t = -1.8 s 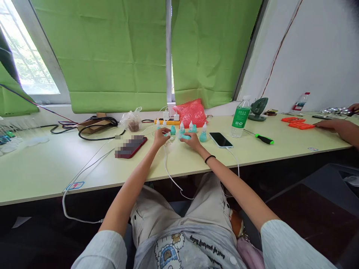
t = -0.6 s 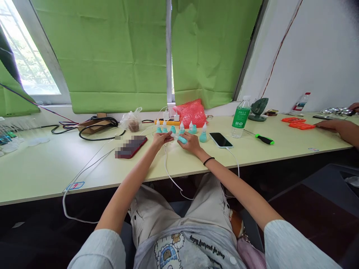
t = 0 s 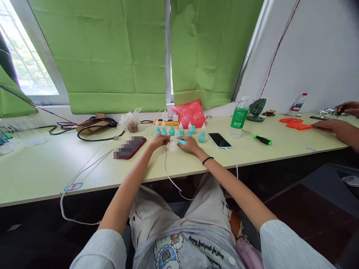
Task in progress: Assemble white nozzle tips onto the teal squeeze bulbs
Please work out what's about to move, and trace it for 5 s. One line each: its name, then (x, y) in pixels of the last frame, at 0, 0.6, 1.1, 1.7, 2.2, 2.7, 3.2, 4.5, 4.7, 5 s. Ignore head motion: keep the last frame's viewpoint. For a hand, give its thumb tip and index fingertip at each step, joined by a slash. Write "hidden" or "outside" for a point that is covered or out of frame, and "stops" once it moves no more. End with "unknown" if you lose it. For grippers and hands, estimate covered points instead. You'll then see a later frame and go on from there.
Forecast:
teal squeeze bulb: (182, 142) (182, 142) (181, 142) (181, 142) (183, 143) (185, 147) (187, 148) (187, 145) (187, 145) (185, 142)
white nozzle tip: hidden (173, 139) (174, 139) (174, 137) (174, 140) (174, 141) (176, 143) (178, 140) (179, 138) (177, 133)
left hand: (170, 135)/(172, 136) (173, 140)/(172, 138) (172, 137)/(171, 138) (172, 135)/(172, 138) (173, 139)/(172, 141) (174, 139)/(173, 142) (176, 140)/(174, 143) (177, 137)/(178, 140) (177, 136)/(175, 141) (175, 129)/(180, 133)
right hand: (178, 144)/(177, 139) (179, 144)/(178, 139) (177, 142)/(176, 137) (177, 142)/(176, 135) (177, 145)/(176, 141) (179, 144)/(180, 147) (181, 144)/(183, 147) (181, 138)/(180, 142) (181, 138)/(180, 142) (180, 134)/(178, 138)

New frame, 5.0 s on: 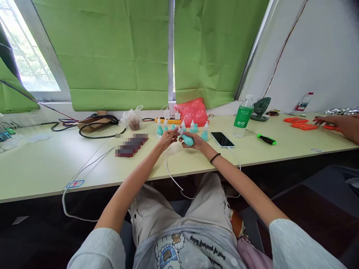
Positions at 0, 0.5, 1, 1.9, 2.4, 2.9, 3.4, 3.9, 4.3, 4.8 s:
teal squeeze bulb: (188, 140) (204, 138) stops
teal squeeze bulb: (173, 127) (173, 127) (175, 130) (168, 123) (170, 135) stops
white nozzle tip: (180, 132) (205, 127) stops
white nozzle tip: hidden hidden hidden (168, 139) (179, 140) (181, 139) (184, 138) (179, 140) stops
left hand: (178, 127)/(182, 132) (171, 126)/(172, 124) (179, 124)/(179, 123) (170, 122)/(170, 116) (171, 131)/(170, 127) (172, 142)/(172, 141) (173, 143)/(174, 143) (174, 140)/(174, 137) (175, 139)/(177, 137) (176, 139)/(177, 135)
right hand: (183, 132)/(180, 136) (202, 132)/(205, 131) (203, 135)/(207, 126) (170, 141)/(169, 136) (178, 144)/(178, 139) (187, 140)/(188, 137) (184, 141)/(185, 139) (182, 139)/(181, 139) stops

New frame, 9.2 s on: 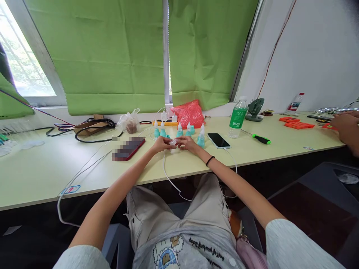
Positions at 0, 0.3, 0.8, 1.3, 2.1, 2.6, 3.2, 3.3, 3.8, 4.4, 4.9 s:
left hand: (176, 147)/(176, 144) (176, 147)/(176, 141) (175, 146)/(176, 141) (176, 145)/(176, 144) (173, 138)/(172, 137) (171, 141)/(170, 137) (168, 137)/(171, 137) (167, 137)/(170, 139) (169, 137)/(169, 141) (173, 146)/(172, 142) (176, 146)/(175, 141)

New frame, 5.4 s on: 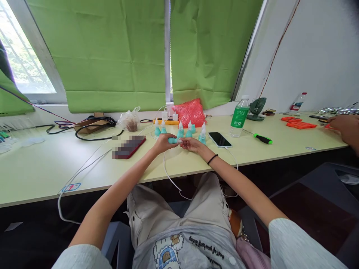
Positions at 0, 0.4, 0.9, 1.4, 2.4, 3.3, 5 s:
teal squeeze bulb: (173, 140) (173, 142) (160, 134) (161, 139) (162, 143) (166, 141) (172, 133)
left hand: (178, 144)/(178, 139) (179, 145)/(178, 141) (168, 134)/(166, 133) (170, 139)/(169, 137) (170, 144)/(170, 142) (175, 140)/(174, 139) (164, 139)/(163, 135)
right hand: (179, 139)/(179, 141) (179, 138)/(179, 144) (174, 145)/(172, 140) (178, 141)/(176, 135) (177, 147)/(173, 143) (180, 137)/(177, 136) (172, 121)/(172, 123)

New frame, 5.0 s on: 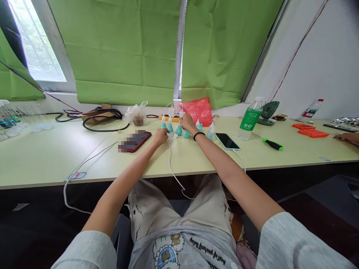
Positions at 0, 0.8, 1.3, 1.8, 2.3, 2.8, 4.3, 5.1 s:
left hand: (170, 135)/(169, 132) (166, 139)/(175, 134) (175, 140)/(177, 137) (172, 138)/(176, 134) (172, 137)/(176, 133) (172, 139)/(175, 135) (179, 142)/(180, 139) (180, 140)/(180, 138)
right hand: (180, 117)/(179, 120) (181, 131)/(180, 131) (188, 140)/(184, 137) (192, 140)/(189, 138) (188, 141)/(185, 140) (183, 140)/(182, 140) (183, 143)/(182, 140) (183, 138)/(183, 140)

